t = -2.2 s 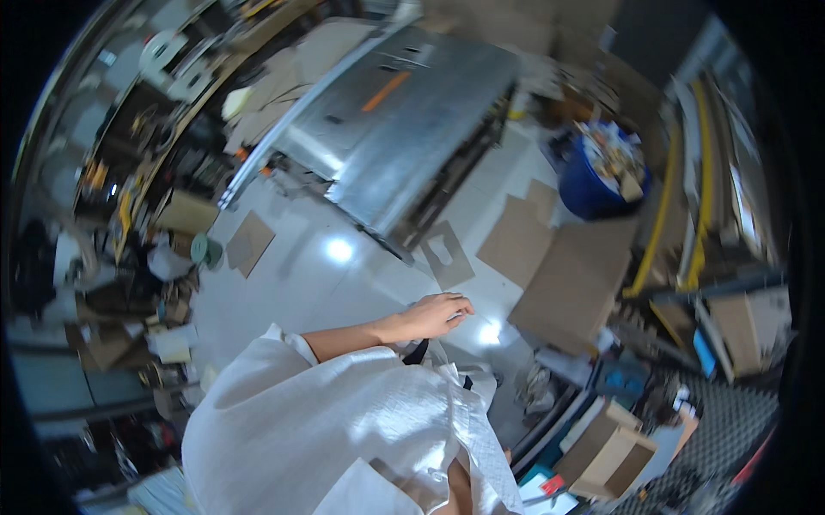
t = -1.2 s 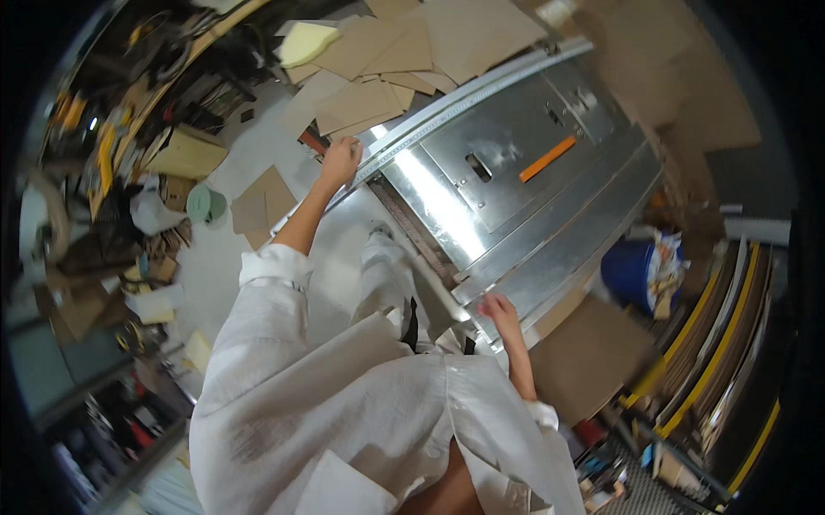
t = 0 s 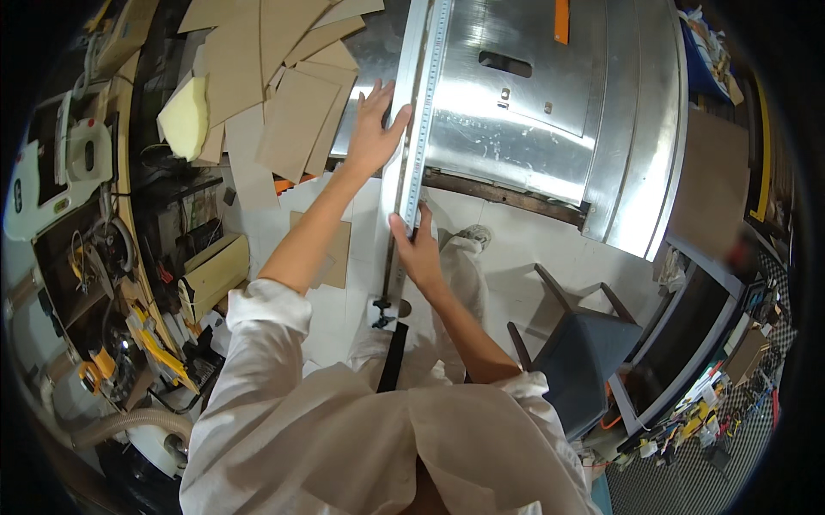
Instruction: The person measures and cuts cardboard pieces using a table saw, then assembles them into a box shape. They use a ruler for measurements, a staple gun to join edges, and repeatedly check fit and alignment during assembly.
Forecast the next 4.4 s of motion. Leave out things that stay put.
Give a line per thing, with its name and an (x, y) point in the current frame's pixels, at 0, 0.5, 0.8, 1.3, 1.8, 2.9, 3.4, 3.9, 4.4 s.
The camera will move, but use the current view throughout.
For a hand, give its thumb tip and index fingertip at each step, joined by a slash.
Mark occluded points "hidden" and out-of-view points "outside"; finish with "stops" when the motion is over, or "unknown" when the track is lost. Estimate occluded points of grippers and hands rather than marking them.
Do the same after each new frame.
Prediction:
aluminium saw fence with ruler scale: (415, 116) (421, 121) (422, 113) (422, 121) (422, 120) outside stops
rectangular cardboard panel: (298, 124) (298, 124) (298, 124) (298, 124) (298, 124) (514, 138) (491, 86) (499, 12) outside
left hand: (411, 109)/(398, 85) (410, 131)/(411, 93) unknown
right hand: (394, 217)/(421, 202) (402, 231)/(430, 215) (402, 230)/(429, 216) (399, 233)/(433, 211) (402, 234)/(424, 223) (595, 205)/(605, 199) (616, 180)/(630, 175) (611, 187)/(625, 178) (609, 189)/(624, 182)

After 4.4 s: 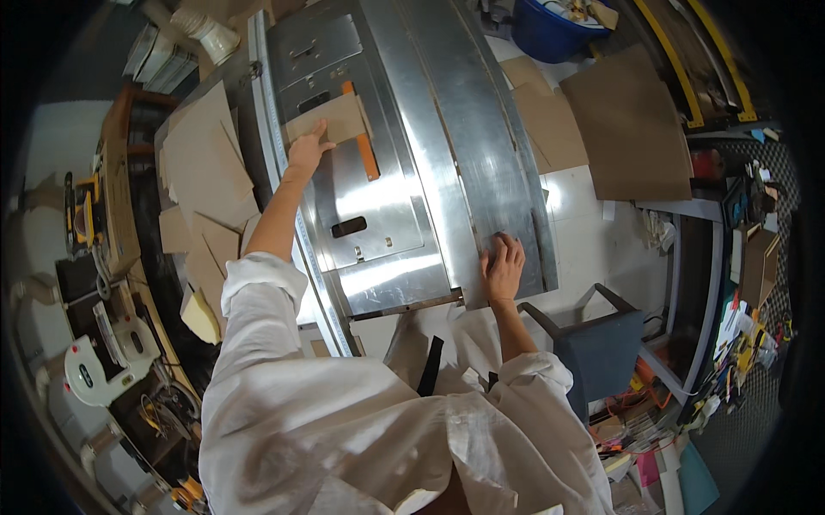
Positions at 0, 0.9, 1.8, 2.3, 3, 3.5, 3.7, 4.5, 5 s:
open cardboard box: (761, 264) (761, 264) (761, 264) (761, 264) (760, 264) (764, 284) (748, 300) (700, 333) (651, 352)
rectangular cardboard panel: (326, 122) (305, 71) (347, 233) (523, 230) (683, 252) hidden (761, 294) (674, 258) (577, 261)
left hand: (333, 144)/(325, 120) (287, 92)/(282, 91) (324, 252)/(333, 256) (503, 231)/(498, 232) (677, 255)/(669, 253) (785, 291)/(789, 289) (755, 279)/(757, 274) (637, 279)/(633, 251) (529, 315)/(521, 289)
right hand: (489, 252)/(498, 239) (432, 224)/(446, 213) (523, 66)/(539, 77) (645, 263)/(632, 269) (751, 270)/(742, 263) (747, 319)/(742, 307) (726, 336)/(719, 328) (687, 382)/(685, 361) (677, 398)/(678, 372)

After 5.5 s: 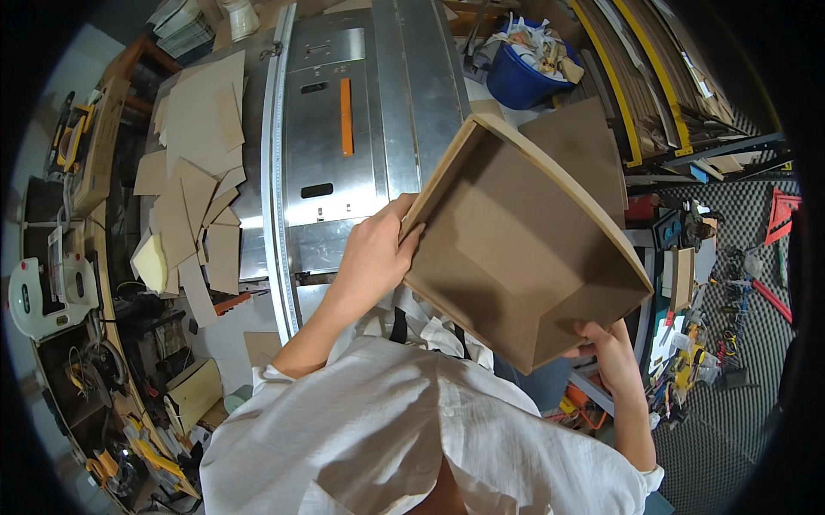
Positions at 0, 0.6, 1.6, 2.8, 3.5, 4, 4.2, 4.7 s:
aluminium saw fence with ruler scale: (273, 180) (273, 180) (273, 180) (279, 248) (282, 252) (284, 253) (272, 179) (272, 179)
open cardboard box: (526, 245) (494, 278) (467, 246) stops
rectangular cardboard panel: (449, 180) (456, 214) (336, 241) (331, 233) (331, 233) (331, 233) (331, 234) (323, 187)
left hand: (421, 224)/(417, 207) (436, 228)/(432, 217) (323, 224)/(322, 218) (277, 246)/(271, 223) (278, 248)/(272, 224) (276, 245)/(269, 222) (315, 256)/(307, 230) (332, 209)/(323, 182)
right hand: (581, 324)/(579, 305) (526, 316)/(520, 303) (494, 286)/(482, 283) (294, 329)/(313, 322) (294, 327)/(316, 315) (299, 332)/(311, 326) (347, 298)/(354, 289) (396, 222)/(397, 211)

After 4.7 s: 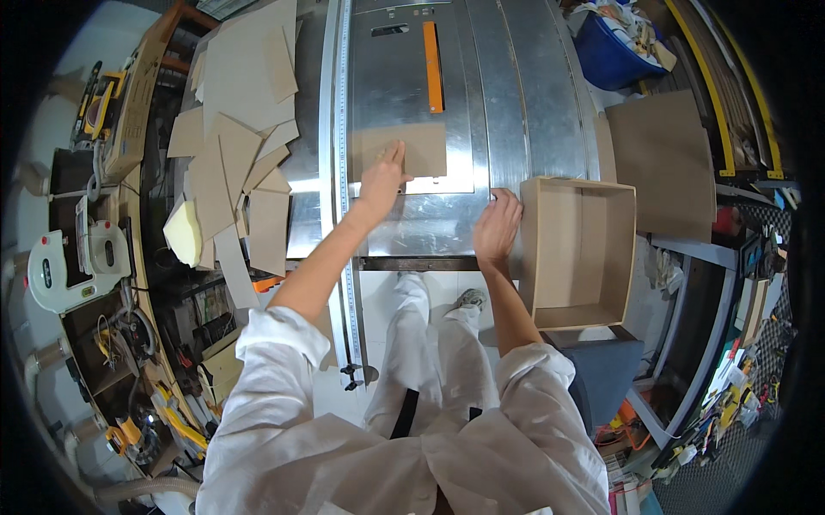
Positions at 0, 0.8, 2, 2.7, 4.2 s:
open cardboard box: (577, 254) (577, 254) (558, 265) (556, 249) (551, 245)
rectangular cardboard panel: (400, 151) (395, 47) (629, 213) (571, 200) (554, 178)
left hand: (411, 179)/(401, 143) (403, 62)/(396, 40) (612, 183)/(619, 172) (564, 191)/(563, 170) (540, 182)/(541, 164)
right hand: (493, 204)/(496, 190) (490, 213)/(495, 201) (508, 258)/(527, 247) (501, 261)/(522, 239) (501, 277)/(521, 247)

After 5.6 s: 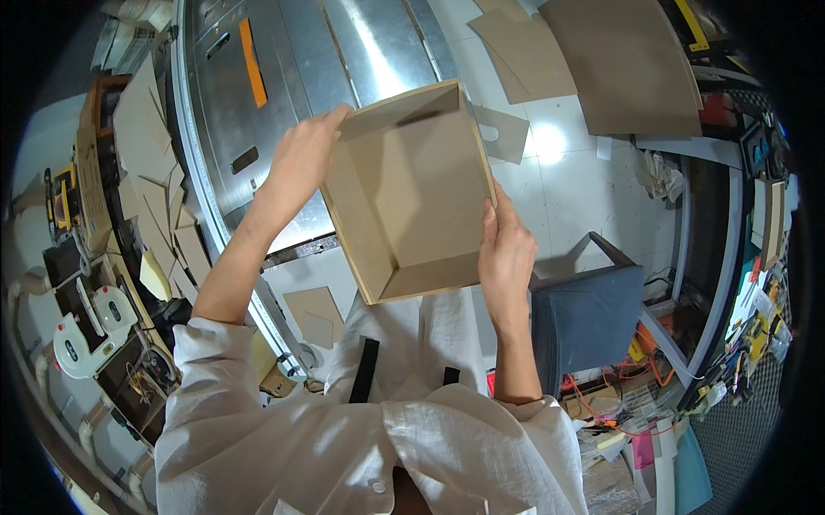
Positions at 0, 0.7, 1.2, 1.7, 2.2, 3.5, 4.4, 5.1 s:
rectangular cardboard panel: (191, 247) (191, 247) (203, 238) (276, 184) (262, 144) (233, 23) (168, 131) (301, 156)
thin cardboard strip: hidden hidden hidden hidden hidden hidden (291, 147) (402, 163)
left hand: (336, 135)/(346, 116) (262, 201)/(243, 176) (222, 248)/(192, 244) (289, 210)/(270, 164) (268, 171)/(259, 143) (231, 46)/(229, 24) (154, 157)/(161, 155) (269, 179)/(284, 166)
right hand: (490, 207)/(498, 185) (431, 214)/(447, 176) (383, 189)/(404, 151) (369, 186)/(383, 154) (356, 176)/(370, 143) (350, 166)/(368, 149) (286, 162)/(297, 171) (447, 100)/(469, 88)

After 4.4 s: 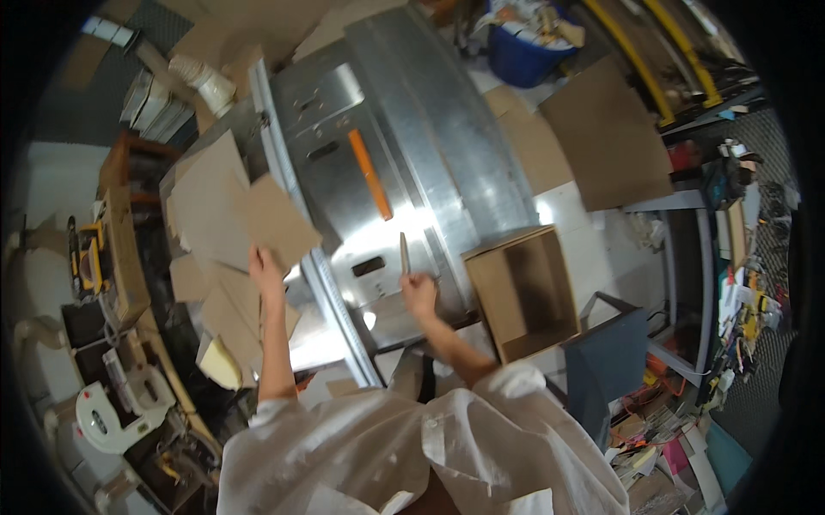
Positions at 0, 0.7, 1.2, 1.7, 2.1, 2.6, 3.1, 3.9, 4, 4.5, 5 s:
open cardboard box: (523, 294) (523, 294) (523, 294) (521, 287) (509, 282) (531, 272) (536, 284) (616, 373) (633, 369) (690, 329) (730, 273)
rectangular cardboard panel: (277, 224) (487, 299) (581, 318) (536, 263) (516, 261) hidden hidden hidden hidden hidden hidden
thin cardboard strip: (405, 255) (497, 270) (557, 280) hidden hidden hidden hidden hidden hidden hidden hidden
left hand: (263, 247)/(267, 246) (447, 288)/(446, 277) (523, 275)/(519, 264) (482, 238)/(473, 227) (470, 242)/(465, 226) (324, 406)/(322, 399) (313, 402)/(317, 393) (622, 325)/(630, 292) (640, 315)/(641, 292) (693, 290)/(690, 284) (738, 230)/(728, 217)
right hand: (403, 268)/(409, 275) (562, 243)/(568, 233) (557, 292)/(561, 277) (558, 298)/(559, 281) (551, 292)/(558, 278) (575, 288)/(582, 289) (575, 317)/(581, 314) (628, 392)/(629, 387) (640, 393)/(640, 388) (691, 370)/(687, 366) (687, 363)/(680, 360)

